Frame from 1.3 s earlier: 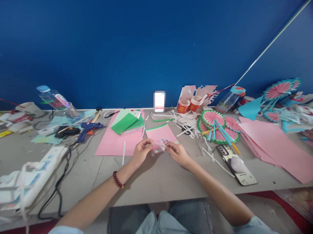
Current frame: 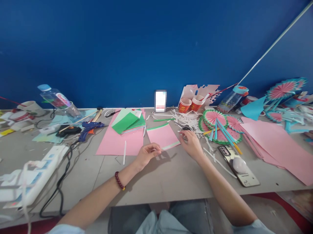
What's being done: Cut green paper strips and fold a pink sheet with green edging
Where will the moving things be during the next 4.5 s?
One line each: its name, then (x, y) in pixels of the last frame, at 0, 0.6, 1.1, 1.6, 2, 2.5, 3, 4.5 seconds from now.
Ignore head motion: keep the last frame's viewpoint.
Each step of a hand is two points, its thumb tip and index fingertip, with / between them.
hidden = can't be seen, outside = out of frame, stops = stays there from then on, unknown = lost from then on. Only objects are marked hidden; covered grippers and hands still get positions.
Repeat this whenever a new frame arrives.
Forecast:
short white paper strip: (163, 150) (163, 149) (177, 137) (170, 147) (170, 147) (173, 140) (171, 131) (171, 131)
left hand: (162, 152)/(160, 152) (160, 148)/(159, 147) (166, 162)/(171, 153) (166, 163)/(170, 156) (165, 163)/(170, 155) (165, 163)/(172, 157) (170, 153)/(170, 154) (171, 152)/(169, 153)
right hand: (180, 137)/(178, 134) (167, 147)/(167, 150) (181, 135)/(180, 139) (174, 144)/(174, 147) (173, 144)/(172, 147) (175, 143)/(172, 141) (175, 146)/(171, 134) (175, 146)/(171, 134)

